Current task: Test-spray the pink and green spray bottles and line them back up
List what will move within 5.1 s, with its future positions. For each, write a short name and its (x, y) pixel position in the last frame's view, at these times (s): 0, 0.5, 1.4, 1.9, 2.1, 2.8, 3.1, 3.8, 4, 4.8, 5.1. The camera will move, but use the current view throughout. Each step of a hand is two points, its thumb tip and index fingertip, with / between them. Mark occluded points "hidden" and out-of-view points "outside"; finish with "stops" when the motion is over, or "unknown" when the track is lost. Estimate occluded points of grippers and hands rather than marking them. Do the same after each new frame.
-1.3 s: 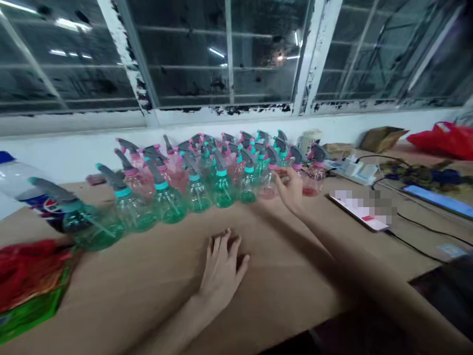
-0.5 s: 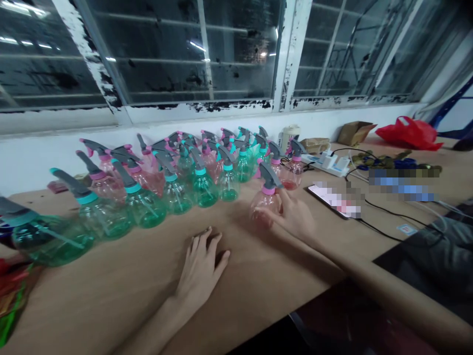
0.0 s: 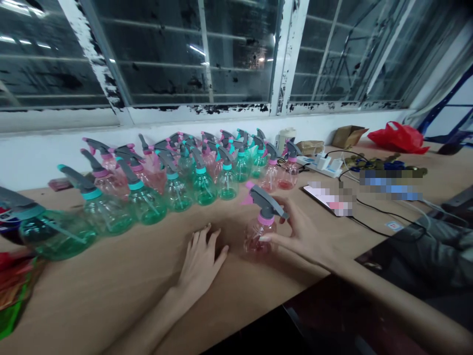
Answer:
pink spray bottle with grey trigger head: (262, 227) (255, 226) (245, 216) (251, 219) (252, 220) (252, 222) stops
right hand: (262, 242)/(268, 200) (241, 208)/(240, 195) (241, 203)/(245, 203) (246, 208)/(243, 206) (247, 207)/(243, 203) (241, 207)/(244, 211) (240, 208)/(240, 206) (240, 211)/(237, 205) (240, 212)/(236, 206) (240, 212)/(238, 207) (240, 214)/(237, 211)

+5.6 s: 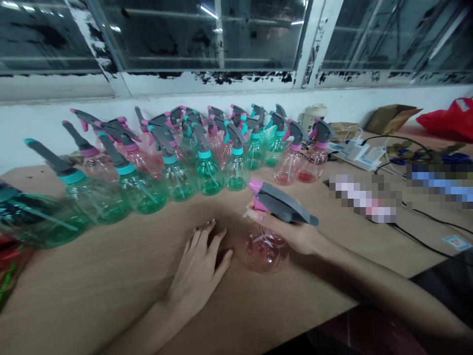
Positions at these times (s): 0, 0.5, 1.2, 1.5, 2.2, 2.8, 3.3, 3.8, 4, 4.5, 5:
pink spray bottle with grey trigger head: (268, 239) (264, 236) (263, 237) (263, 236) (275, 195) (264, 167) (263, 162) stops
pink spray bottle with grey trigger head: (290, 160) (290, 160) (290, 160) (290, 160) (290, 160) (290, 160) (290, 160) (290, 160) (306, 157) (355, 213) (399, 237)
right hand: (252, 216)/(249, 212) (251, 217)/(249, 211) (244, 219)/(242, 204) (245, 255)/(247, 179) (270, 197)/(281, 186) (256, 162)/(270, 158) (285, 157)/(291, 154) (286, 152)/(295, 146) (290, 156)/(296, 151) (307, 213)/(315, 199) (300, 189)/(295, 168)

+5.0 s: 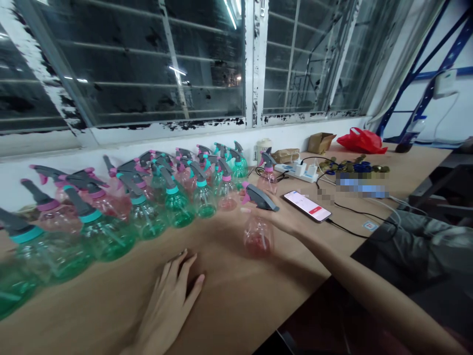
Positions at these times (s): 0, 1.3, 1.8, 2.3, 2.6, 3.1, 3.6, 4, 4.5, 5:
pink spray bottle with grey trigger head: (259, 229) hidden (231, 261) (228, 266) (229, 268) (226, 271) (227, 273) (220, 274) (223, 275) hidden

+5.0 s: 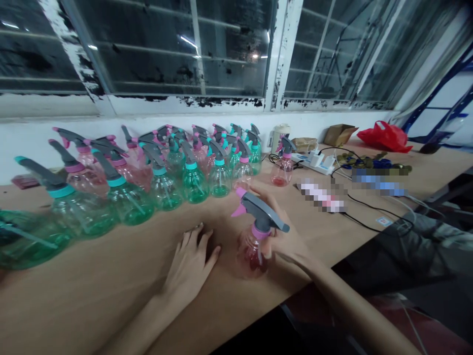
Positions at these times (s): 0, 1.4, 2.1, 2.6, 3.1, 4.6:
darker pink spray bottle with grey trigger head: (283, 167) (283, 167) (283, 167) (289, 165) (259, 220) (229, 256)
left hand: (216, 247)/(212, 233) (216, 247)/(212, 234) (215, 247)/(211, 233) (215, 246)/(211, 232) (230, 258)/(222, 229) (246, 286)/(230, 236)

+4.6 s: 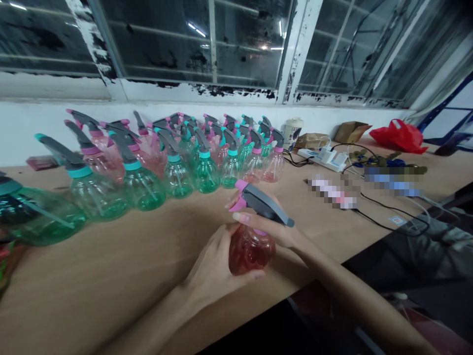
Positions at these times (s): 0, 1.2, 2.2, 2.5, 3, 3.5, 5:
darker pink spray bottle with grey trigger head: (253, 240) (314, 216) (311, 215) (309, 212) (304, 213) (304, 214) (300, 230)
left hand: (262, 272)/(245, 224) (221, 229)/(229, 214) (222, 229)/(229, 216) (223, 230)/(229, 217) (224, 231)/(230, 218) (224, 231)/(230, 218) (227, 229)/(222, 219)
right hand: (237, 219)/(239, 211) (282, 206)/(275, 194) (279, 204)/(277, 194) (280, 205)/(278, 192) (280, 204)/(280, 198) (280, 201)/(288, 210) (275, 211)/(278, 216)

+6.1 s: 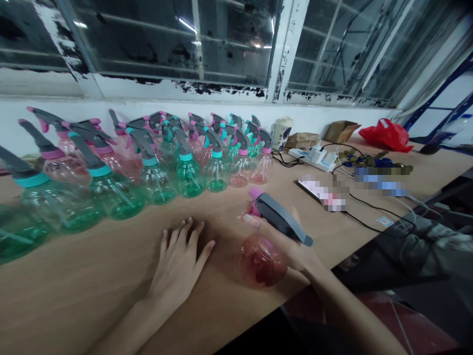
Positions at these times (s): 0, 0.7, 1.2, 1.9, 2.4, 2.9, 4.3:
darker pink spray bottle with grey trigger head: (265, 251) (263, 252) (262, 253) (261, 251) (263, 253) (266, 252) (286, 165)
right hand: (246, 222)/(246, 220) (245, 229)/(247, 219) (241, 227)/(240, 224) (238, 226)/(237, 222) (240, 237)/(235, 212) (261, 277)/(261, 195) (283, 169)/(289, 155)

